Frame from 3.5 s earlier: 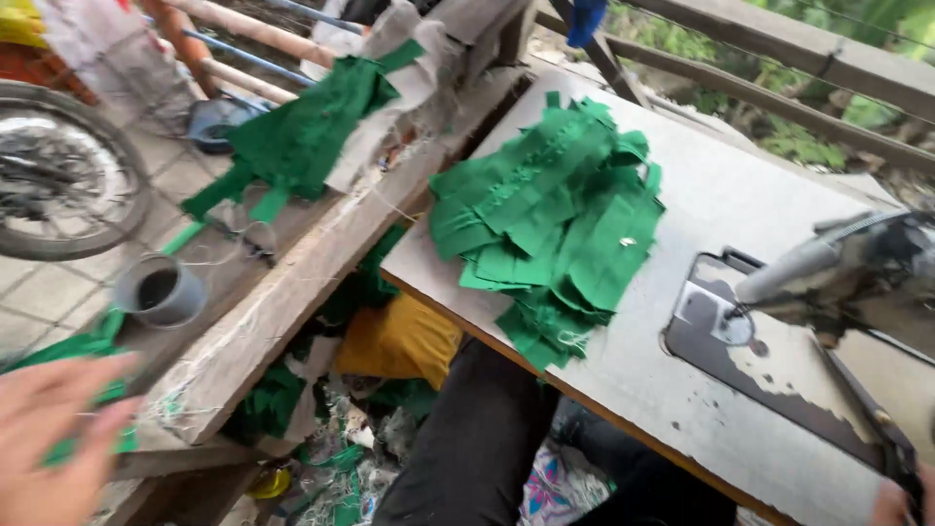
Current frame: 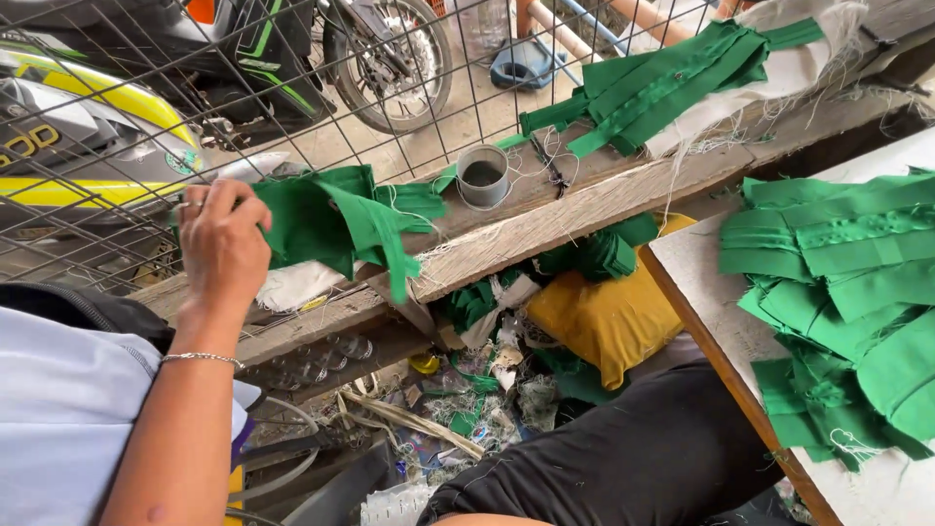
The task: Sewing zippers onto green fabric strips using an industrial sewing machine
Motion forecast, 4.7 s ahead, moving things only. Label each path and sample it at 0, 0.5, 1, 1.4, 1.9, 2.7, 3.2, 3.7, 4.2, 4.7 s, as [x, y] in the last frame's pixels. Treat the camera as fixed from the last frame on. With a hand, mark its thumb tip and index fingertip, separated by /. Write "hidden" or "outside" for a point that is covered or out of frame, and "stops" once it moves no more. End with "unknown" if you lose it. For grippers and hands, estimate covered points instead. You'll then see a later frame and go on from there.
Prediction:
green fabric zipper panel: [324, 219] [300, 209] [347, 209] hidden hidden hidden hidden hidden hidden hidden
bunch of green zipper panels: [894, 368] [894, 368] [894, 368] [894, 368] [928, 356] [897, 365] outside outside [880, 397] outside
left hand: [248, 210]/[261, 225] [206, 194]/[218, 182] [377, 231]/[381, 230] [758, 410]/[786, 419] [919, 363]/outside outside [915, 455]/outside outside [804, 424]/[877, 431] outside

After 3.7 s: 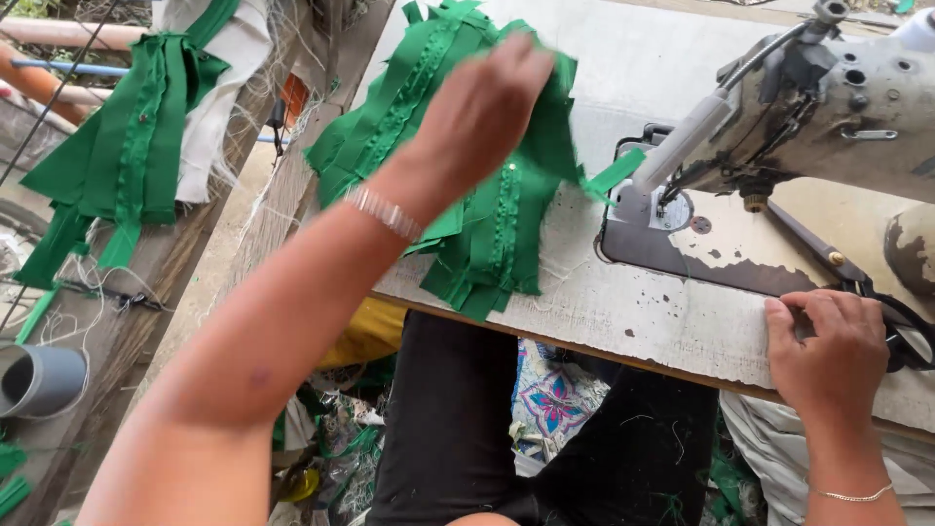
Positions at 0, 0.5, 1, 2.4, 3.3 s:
bunch of green zipper panels: [538, 131] [528, 211] [522, 156] [517, 199] outside
left hand: [501, 76]/[526, 85] [490, 288]/[518, 254] [495, 195]/[506, 179] [460, 240]/[459, 247] outside

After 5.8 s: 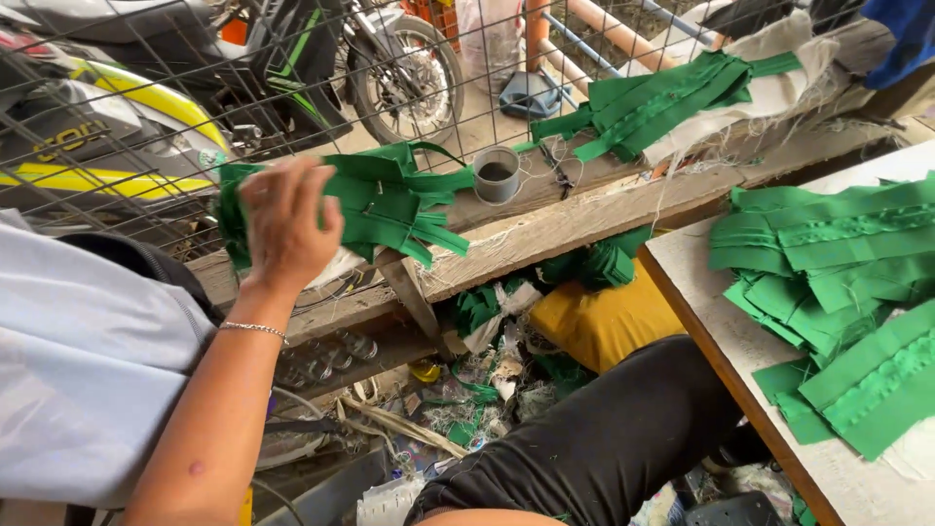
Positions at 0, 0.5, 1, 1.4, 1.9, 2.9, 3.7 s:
bunch of green zipper panels: [355, 202] [378, 209] hidden hidden hidden hidden hidden
green fabric zipper panel: [881, 380] [881, 380] [881, 380] [881, 380] [911, 360] outside outside
left hand: [329, 199]/[327, 163] [371, 203]/[377, 194] [546, 263]/[562, 253] [795, 482]/[839, 418] [811, 435]/[828, 421] [851, 473]/[860, 507] outside

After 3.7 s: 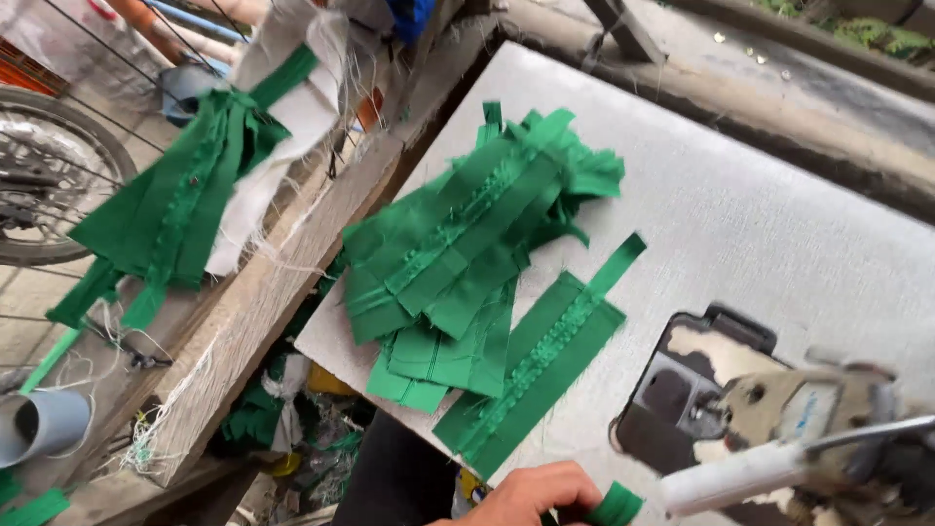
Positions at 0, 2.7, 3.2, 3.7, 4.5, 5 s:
green fabric zipper panel: [614, 507] hidden hidden hidden outside outside
left hand: outside/[599, 513] [52, 384]/[64, 384] outside/[1, 493] outside outside outside

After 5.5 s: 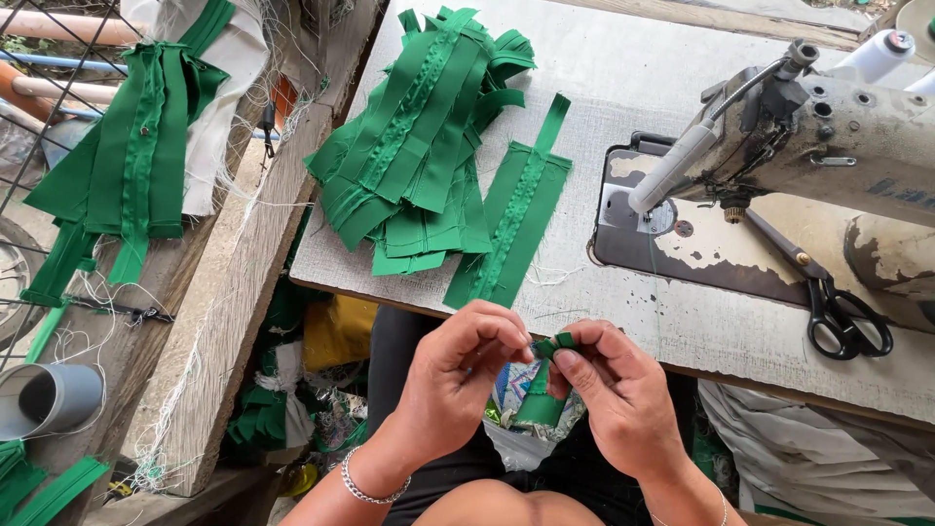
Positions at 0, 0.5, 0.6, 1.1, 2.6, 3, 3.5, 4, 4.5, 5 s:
small metal zipper slider: [529, 348] [524, 349] [533, 354] [540, 359] [552, 359] [554, 362] [549, 357] [552, 355] [551, 351] [554, 346]
left hand: [507, 341]/[521, 354] [527, 359]/[524, 344] [531, 364]/[533, 353] [533, 366]/[541, 360] [542, 361]/[550, 363] [542, 364]/[554, 362] [538, 359]/[549, 356] [546, 363]/[553, 356] [547, 355]/[547, 349] [548, 349]/[553, 345]
right hand: [563, 357]/[560, 351] [559, 377]/[559, 370] [558, 380]/[561, 370] [557, 378]/[560, 375] [564, 376]/[562, 381] [561, 371]/[561, 377] [559, 377]/[551, 368] [559, 364]/[554, 368] [556, 371]/[549, 357] [554, 353]/[550, 360]

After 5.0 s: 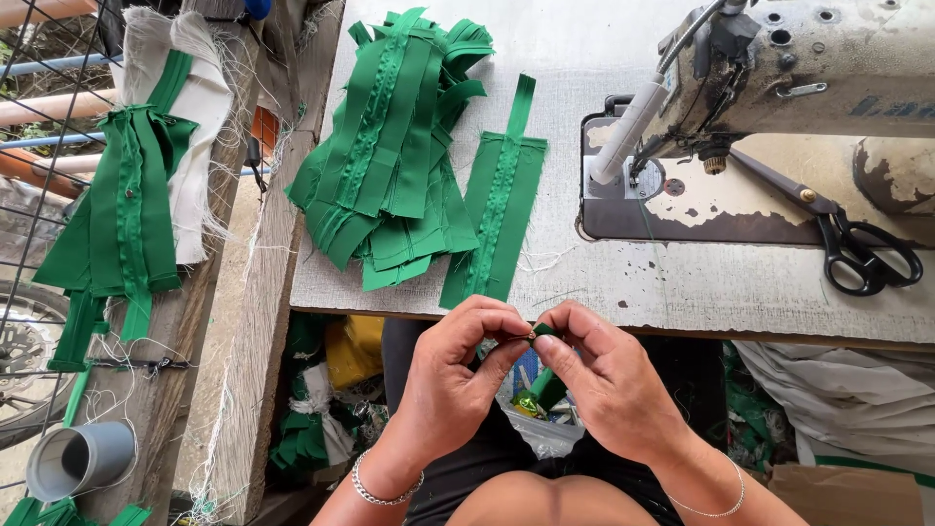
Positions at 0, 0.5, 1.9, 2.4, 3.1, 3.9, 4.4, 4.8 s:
green fabric zipper panel: [544, 383] [537, 361] [450, 201] [451, 199] [452, 196] [455, 197] [449, 199] [447, 200]
small metal zipper slider: [530, 336] [548, 345] [445, 308] [462, 328] [467, 334] [473, 336] [471, 330] [479, 340]
left hand: [525, 340]/[528, 335] [515, 348]/[555, 337] [436, 311]/[426, 309] [456, 329]/[444, 327] [459, 332]/[460, 325] [471, 341]/[465, 340] [473, 336]/[471, 334] [479, 339]/[480, 345]
right hand: [539, 341]/[538, 348] [557, 345]/[547, 343] [470, 305]/[471, 302] [461, 332]/[467, 315] [467, 327]/[469, 326] [474, 327]/[483, 334] [474, 327]/[473, 328] [474, 330]/[482, 341]

